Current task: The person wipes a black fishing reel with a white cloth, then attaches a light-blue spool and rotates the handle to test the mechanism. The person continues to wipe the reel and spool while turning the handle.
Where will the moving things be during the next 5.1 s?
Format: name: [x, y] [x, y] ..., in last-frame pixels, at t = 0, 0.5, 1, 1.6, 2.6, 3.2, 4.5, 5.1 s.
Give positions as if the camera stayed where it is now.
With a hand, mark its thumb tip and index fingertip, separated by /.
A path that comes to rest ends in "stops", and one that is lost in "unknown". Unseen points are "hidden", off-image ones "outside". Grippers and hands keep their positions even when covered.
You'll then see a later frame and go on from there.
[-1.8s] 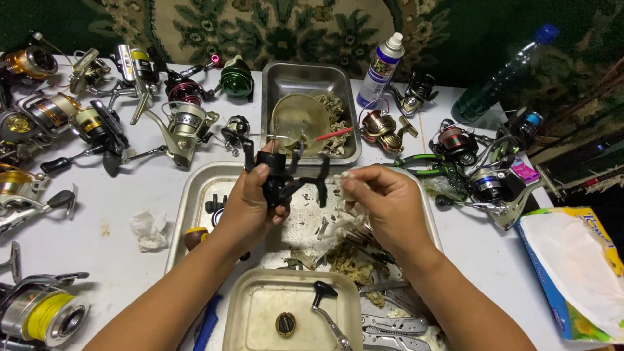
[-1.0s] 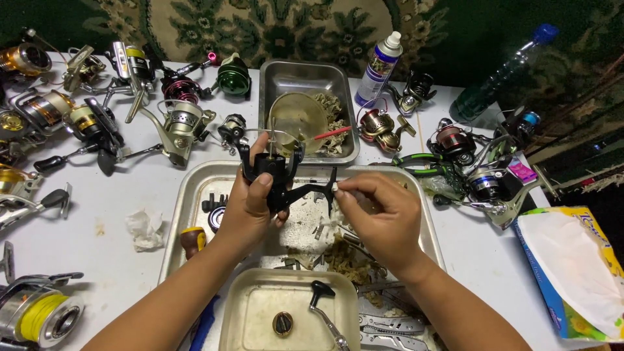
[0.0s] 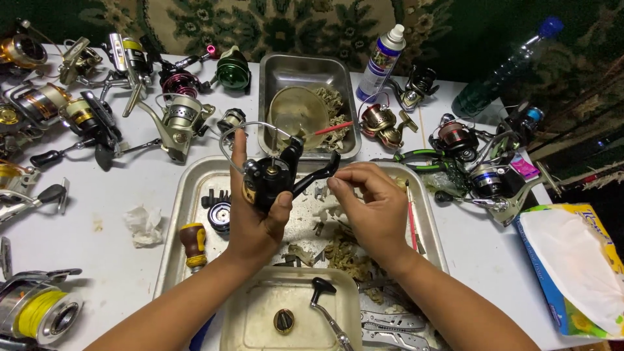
black fishing reel body: [270, 181] [274, 184] [283, 189] [278, 188] [257, 168] [269, 175] [268, 177] [274, 177]
stained white cloth: [336, 210] [330, 211] [337, 209] [337, 206] [346, 197] [340, 209] [344, 201] [343, 207]
left hand: [285, 199]/[245, 142] [288, 201]/[236, 141] [299, 205]/[249, 141] [296, 205]/[246, 141] [251, 158]/[235, 123] [259, 165]/[266, 136] [256, 177]/[235, 124] [271, 170]/[262, 132]
right hand: [331, 181]/[336, 175] [333, 183]/[337, 173] [340, 182]/[342, 176] [335, 184]/[341, 180] [344, 176]/[342, 169] [337, 189]/[336, 173] [329, 204]/[327, 190] [340, 185]/[337, 176]

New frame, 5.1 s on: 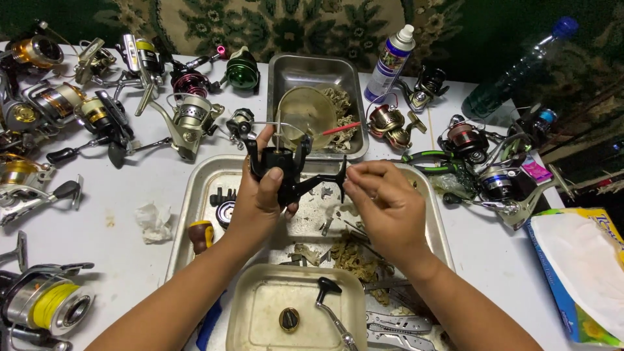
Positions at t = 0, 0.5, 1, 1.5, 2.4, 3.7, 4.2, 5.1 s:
black fishing reel body: [283, 176] [277, 172] [278, 174] [279, 175] [283, 174] [261, 157] [202, 130] [136, 171]
stained white cloth: [351, 207] [338, 210] [307, 225] [305, 215] [315, 219] [371, 233] hidden hidden
left hand: [280, 169]/[271, 132] [261, 157]/[282, 159] [270, 166]/[262, 137] [284, 174]/[262, 133] [285, 173]/[269, 139] [252, 145]/[244, 123] [181, 121]/[211, 113] [115, 160]/[138, 158]
right hand: [348, 185]/[345, 176] [331, 189]/[331, 173] [308, 213]/[305, 201] [314, 196]/[301, 194] [320, 189]/[319, 189] [375, 231]/[365, 224] [392, 264]/[374, 244] [230, 232]/[201, 198]

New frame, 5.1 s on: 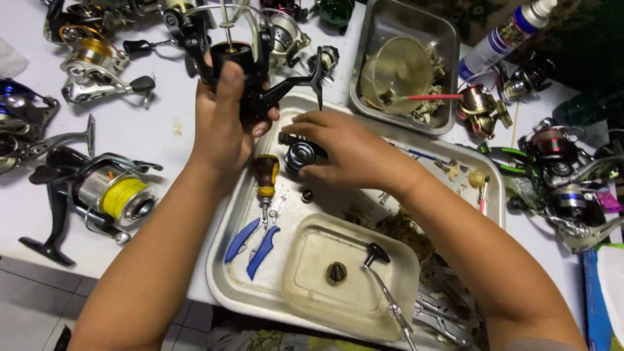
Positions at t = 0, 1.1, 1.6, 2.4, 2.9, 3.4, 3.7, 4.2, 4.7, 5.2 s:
black fishing reel body: [244, 83] [381, 162] [400, 184] [395, 181] [395, 182] [378, 167] [383, 167] [382, 168] [359, 146] [348, 141]
spool with light-blue line: [301, 156] [475, 151] [468, 165] [448, 173] [450, 171] [436, 173] [433, 177] [434, 179] [408, 145] [396, 137]
left hand: [234, 64]/[243, 69] [393, 193]/[384, 139] [394, 195]/[409, 161] [371, 167]/[401, 155] [373, 168]/[401, 154] [365, 192]/[392, 145] [367, 172]/[396, 144] [368, 177]/[398, 148] [368, 175]/[379, 124] [370, 176]/[366, 117]
right hand: [303, 175]/[282, 132] [511, 149]/[485, 136] [499, 157]/[471, 153] [480, 170]/[465, 175] [469, 185]/[469, 186] [448, 201]/[451, 187] [440, 204]/[455, 189] [436, 208]/[452, 197] [442, 176]/[448, 148] [422, 173]/[416, 119]

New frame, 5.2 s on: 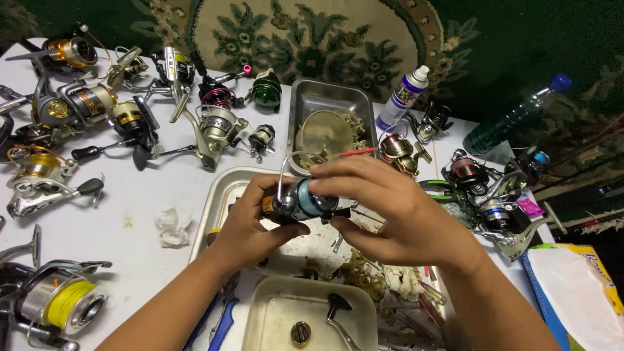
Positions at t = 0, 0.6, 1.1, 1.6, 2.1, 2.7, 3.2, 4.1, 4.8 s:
black fishing reel body: [280, 206] [286, 210] [297, 219] [295, 217] [296, 217] [300, 219] [299, 219] [243, 171] [264, 197]
spool with light-blue line: [314, 197] [329, 205] [338, 214] [338, 210] [337, 210] [338, 213] [339, 214] [253, 139] [291, 175]
left hand: [305, 232]/[292, 183] [309, 241]/[300, 182] [311, 246]/[308, 190] [310, 247]/[303, 188] [310, 246]/[304, 188] [304, 247]/[305, 192] [311, 248]/[303, 194] [260, 178]/[244, 154] [283, 203]/[279, 175]
right hand: [333, 225]/[311, 187] [342, 224]/[334, 190] [344, 185]/[358, 208] [361, 185]/[347, 169] [354, 215]/[343, 177] [357, 195]/[353, 164] [351, 224]/[349, 173] [303, 317]/[300, 305] [310, 336]/[298, 327]

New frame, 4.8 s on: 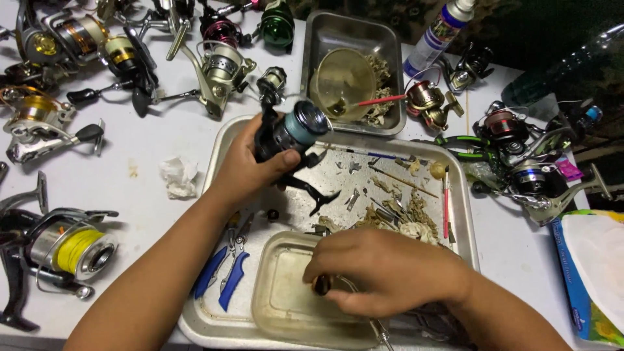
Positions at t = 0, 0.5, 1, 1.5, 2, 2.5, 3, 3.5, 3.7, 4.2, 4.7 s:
black fishing reel body: [275, 148] [298, 169] [303, 173] [302, 171] [304, 175] [301, 177] [298, 179] stops
spool with light-blue line: [305, 124] [335, 159] [344, 164] [343, 162] [343, 167] [344, 169] [345, 171] [346, 178] stops
black and gold drag knob: [321, 284] [380, 146] [373, 154] [367, 154] [363, 161] [362, 164] [365, 167] [365, 175] stops
left hand: [297, 155]/[292, 125] [320, 191]/[315, 146] [322, 192]/[315, 153] [326, 192]/[318, 153] [326, 194]/[317, 164] [324, 197]/[310, 168] [323, 200]/[309, 167] [322, 204]/[313, 172] stops
right hand: [324, 298]/[311, 286] [387, 152]/[380, 128] [381, 164]/[377, 141] [372, 170]/[373, 149] [375, 172]/[368, 160] [372, 173]/[365, 161] [377, 171]/[367, 156] [378, 170]/[369, 161] [373, 172]/[366, 167] [372, 175]/[367, 167] [375, 180]/[365, 171]

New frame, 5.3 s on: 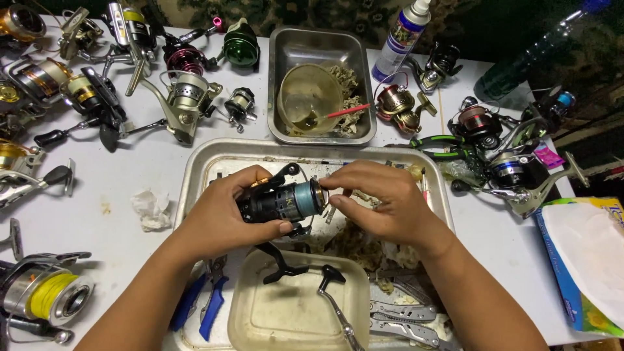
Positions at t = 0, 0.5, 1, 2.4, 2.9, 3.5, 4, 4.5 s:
right hand: [329, 196]/[320, 186] [329, 192]/[326, 197] [335, 203]/[333, 205] [331, 202]/[321, 188] [330, 199]/[321, 188] [328, 199]/[319, 193] [338, 201]/[330, 198] [334, 201]/[325, 193]

